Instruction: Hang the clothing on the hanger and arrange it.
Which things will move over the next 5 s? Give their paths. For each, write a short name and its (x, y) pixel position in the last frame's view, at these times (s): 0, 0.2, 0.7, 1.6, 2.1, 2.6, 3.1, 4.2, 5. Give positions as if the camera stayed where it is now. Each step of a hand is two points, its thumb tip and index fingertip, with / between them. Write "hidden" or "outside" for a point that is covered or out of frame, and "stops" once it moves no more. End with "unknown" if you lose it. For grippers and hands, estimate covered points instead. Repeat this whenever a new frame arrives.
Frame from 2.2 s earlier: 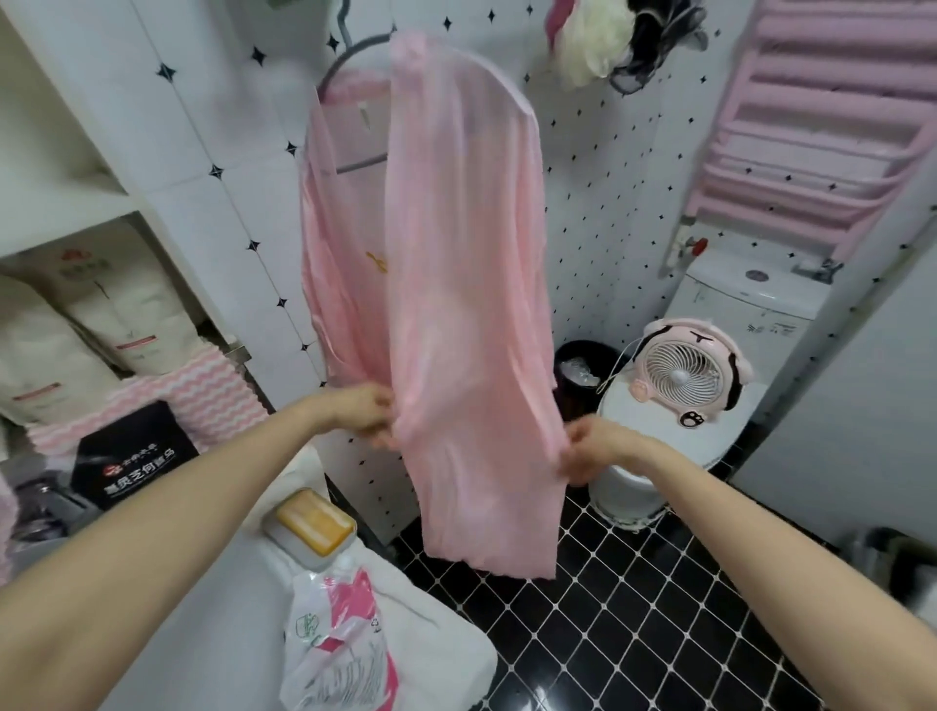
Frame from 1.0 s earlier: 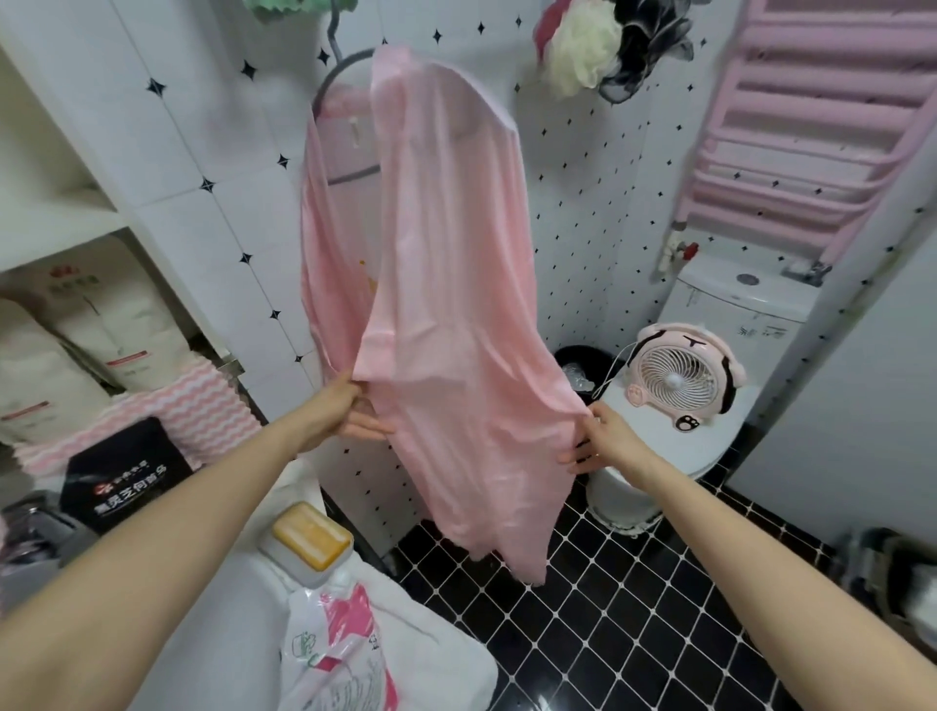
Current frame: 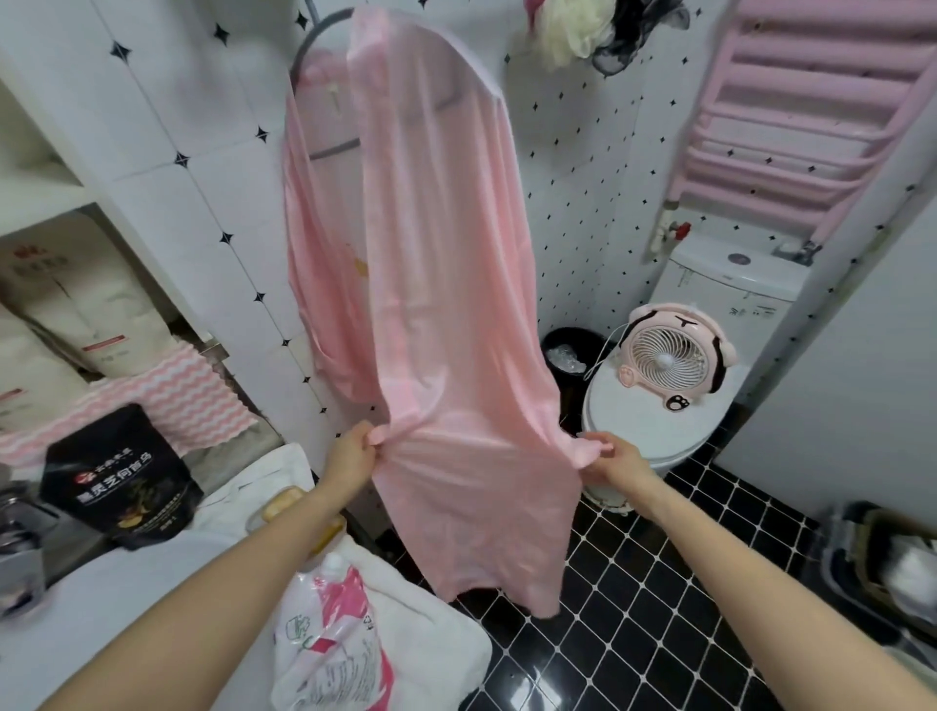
pink satin robe: (439, 308) (452, 305) (439, 302) (438, 299) (422, 276) (423, 277) (424, 282) (426, 326) (382, 371)
left hand: (374, 449)/(382, 448) (380, 459)/(385, 466) (384, 484)/(381, 481) (336, 454)/(333, 463) (411, 359)/(415, 340) (490, 386)/(468, 354) (473, 420)/(484, 389) (641, 519)/(646, 534) (448, 631)/(462, 613)
right hand: (582, 465)/(579, 448) (585, 475)/(590, 480) (589, 505)/(582, 506) (575, 524)/(568, 522) (513, 366)/(503, 359) (520, 391)/(528, 367) (533, 412)/(525, 398) (573, 549)/(600, 447) (510, 581)/(524, 534)

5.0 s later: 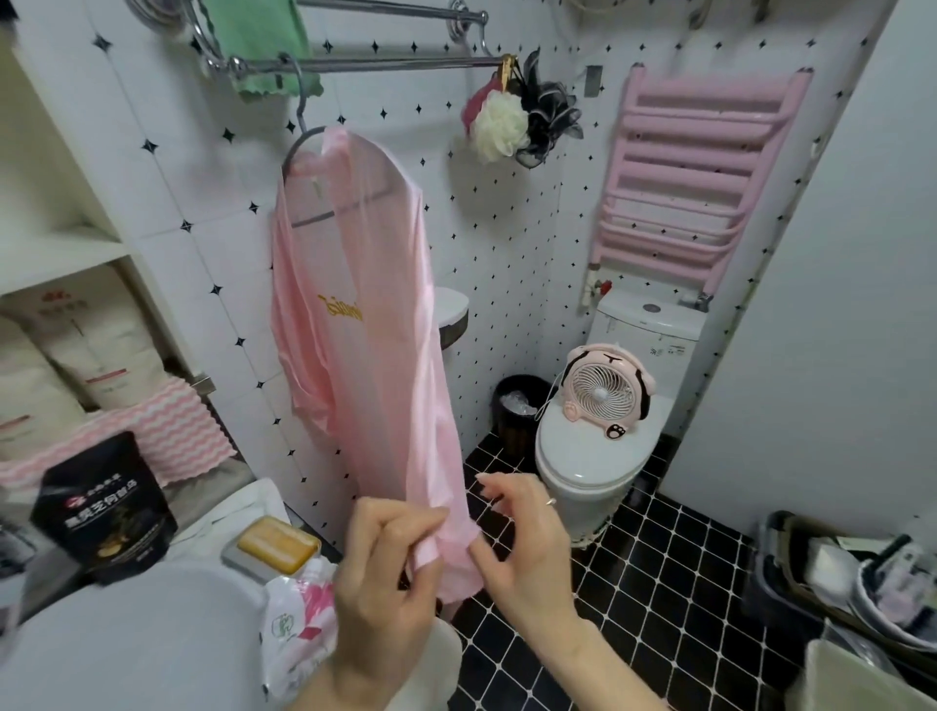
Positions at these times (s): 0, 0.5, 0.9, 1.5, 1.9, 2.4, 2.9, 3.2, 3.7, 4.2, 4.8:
pink satin robe: (373, 359) (374, 380) (364, 380) (375, 372) (370, 337) (378, 314) (355, 305) (317, 305) (327, 309) (346, 315) (369, 304)
gray clothes hanger: (331, 167) (331, 167) (331, 167) (331, 167) (331, 167) (331, 167) (292, 142) (290, 150) (305, 164) (311, 166) (329, 171)
left hand: (427, 521)/(437, 506) (275, 552)/(308, 527) (321, 542)/(321, 540) (528, 552)/(539, 514) (343, 370)/(343, 355) (293, 300)/(288, 286) (215, 194)/(216, 183) (207, 177)/(206, 185) (229, 168)/(224, 161) (225, 196)/(221, 179) (247, 321)/(221, 301)
right hand: (471, 525)/(480, 483) (482, 516)/(475, 510) (448, 562)/(441, 560) (575, 495)/(551, 477) (400, 369)/(378, 341) (426, 185)/(416, 144) (401, 183)/(389, 139) (389, 199)/(380, 156) (410, 203)/(407, 174) (393, 192)/(397, 143) (322, 320)/(313, 314)

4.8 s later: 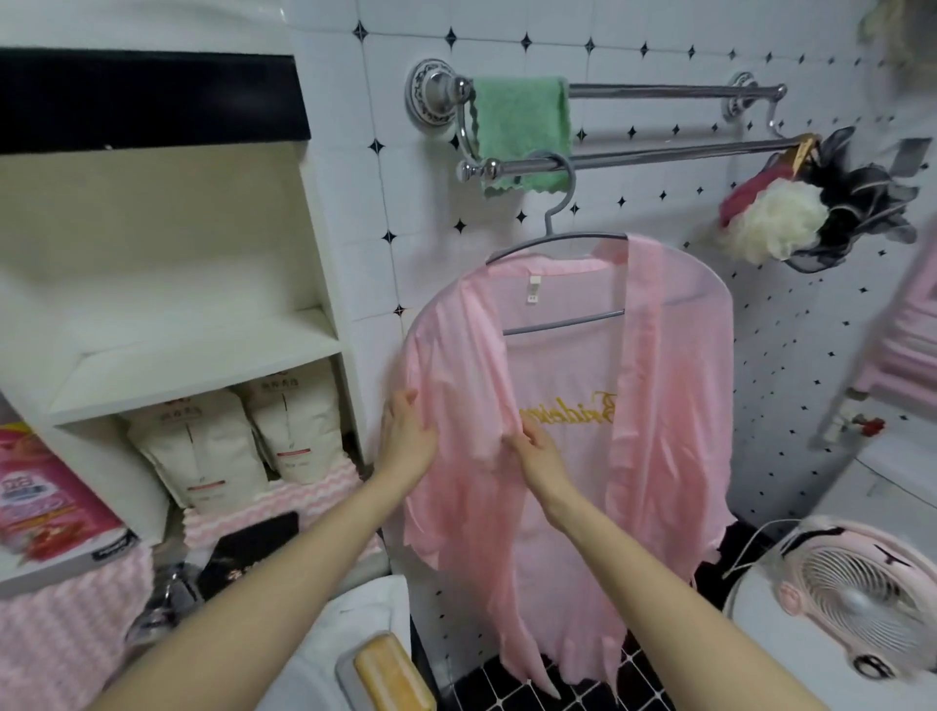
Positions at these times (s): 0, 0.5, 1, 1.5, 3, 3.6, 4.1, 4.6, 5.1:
pink satin robe: (564, 432) (569, 446) (552, 468) (525, 472) (520, 501) (525, 492) (554, 455) (553, 432) (552, 434)
left hand: (428, 421)/(409, 392) (445, 550)/(418, 518) (358, 600)/(345, 592) (199, 578)/(190, 578) (140, 610)/(112, 624) (247, 617)/(243, 626) (435, 530)/(391, 518) (483, 578)/(479, 576) (458, 495)/(453, 469)
right hand: (505, 439)/(498, 433) (520, 510)/(514, 509) (548, 499)/(562, 492) (529, 510)/(534, 498) (539, 497)/(554, 500) (546, 480)/(560, 492) (575, 515)/(575, 514) (568, 575)/(590, 570) (579, 552)/(565, 540)

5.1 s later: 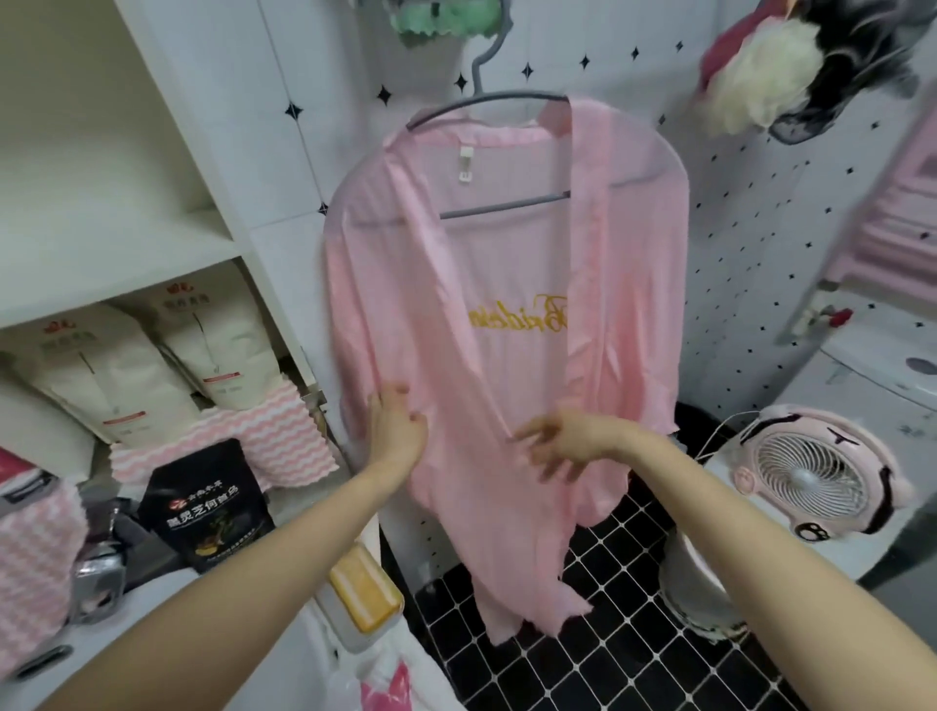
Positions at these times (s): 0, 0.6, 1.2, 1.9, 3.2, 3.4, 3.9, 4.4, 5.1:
pink satin robe: (505, 344) (488, 348) (488, 344) (497, 353) (492, 341) (492, 350) (505, 370) (500, 338) (496, 344)
gray clothes hanger: (495, 147) (479, 161) (483, 159) (478, 159) stops
left hand: (409, 414)/(404, 389) (361, 159)/(357, 160) (341, 153)/(350, 185) (338, 188)/(350, 174) (412, 387)/(420, 389) (434, 372)/(436, 376) (458, 361)/(459, 360) (482, 404)/(499, 386) (389, 422)/(379, 404)
right hand: (533, 460)/(519, 450) (580, 131)/(577, 120) (607, 120)/(603, 121) (633, 169)/(624, 145) (563, 364)/(557, 373) (559, 370)/(554, 381) (549, 344)/(557, 352) (518, 373)/(504, 362) (464, 443)/(450, 438)

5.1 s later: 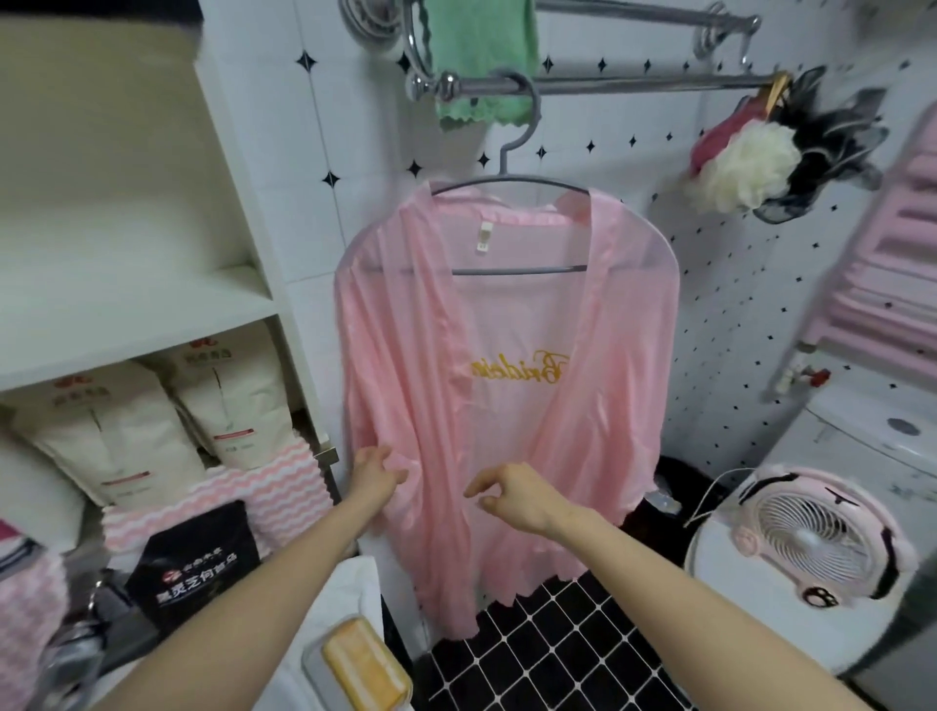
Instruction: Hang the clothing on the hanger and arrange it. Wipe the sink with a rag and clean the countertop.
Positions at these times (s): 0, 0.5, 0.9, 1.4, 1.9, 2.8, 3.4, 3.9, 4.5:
pink satin robe: (505, 396) (513, 403) (516, 417) (513, 420) (503, 405) (516, 402) outside stops
green rag: (480, 56) (480, 56) (480, 56) (480, 56) (480, 56) (480, 56) (478, 16) (305, 322) outside
left hand: (400, 476)/(388, 456) (424, 547)/(355, 516) (418, 535)/(433, 522) (359, 560)/(344, 567) (321, 612)/(304, 613) (438, 184)/(438, 172) (474, 57)/(462, 37) (286, 375)/(293, 333) outside
right hand: (483, 500)/(467, 495) (460, 531)/(446, 519) (436, 532)/(440, 504) (483, 541)/(476, 528) (502, 585)/(486, 583) (567, 83)/(533, 66) (525, 24)/(508, 23) (381, 298)/(308, 201) outside

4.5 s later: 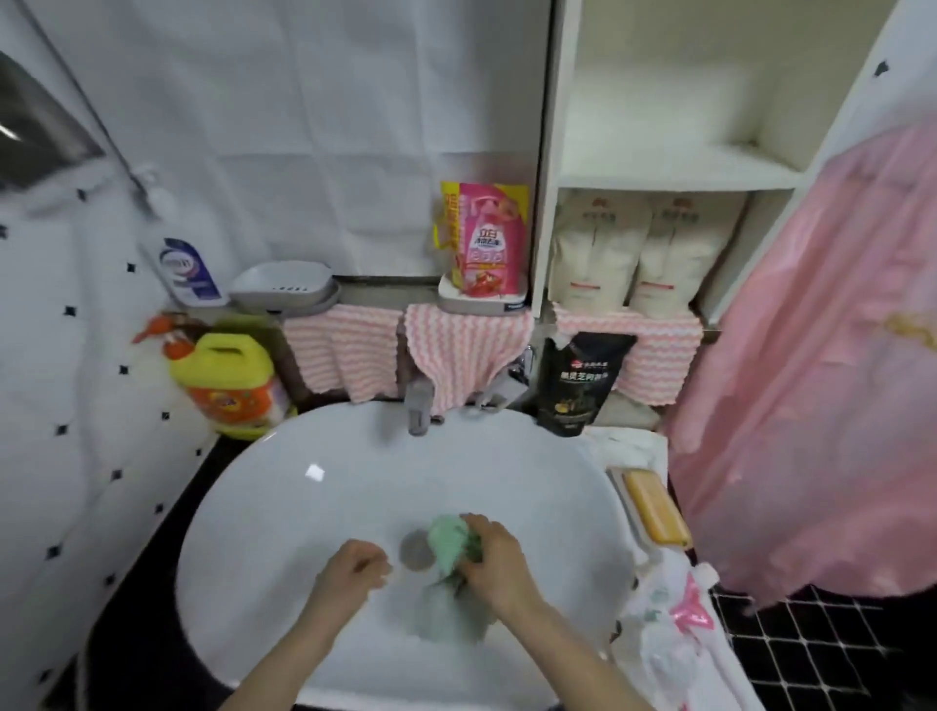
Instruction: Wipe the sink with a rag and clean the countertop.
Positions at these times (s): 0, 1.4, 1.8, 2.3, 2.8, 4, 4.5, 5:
green rag: (454, 545) (513, 543) (516, 543) (478, 570) (494, 544) (347, 436) (273, 600) (490, 541)
left hand: (392, 566)/(385, 566) (387, 571)/(415, 547) (410, 549)/(434, 538) (291, 547)/(299, 546) (231, 554)/(237, 534) (195, 563)/(191, 548) (195, 560)/(195, 550) (193, 555)/(183, 557)
right hand: (465, 558)/(454, 517) (459, 587)/(469, 569) (470, 589)/(479, 570) (480, 582)/(482, 583) (469, 586)/(461, 546) (347, 453)/(360, 434) (268, 634)/(275, 610) (485, 589)/(491, 562)

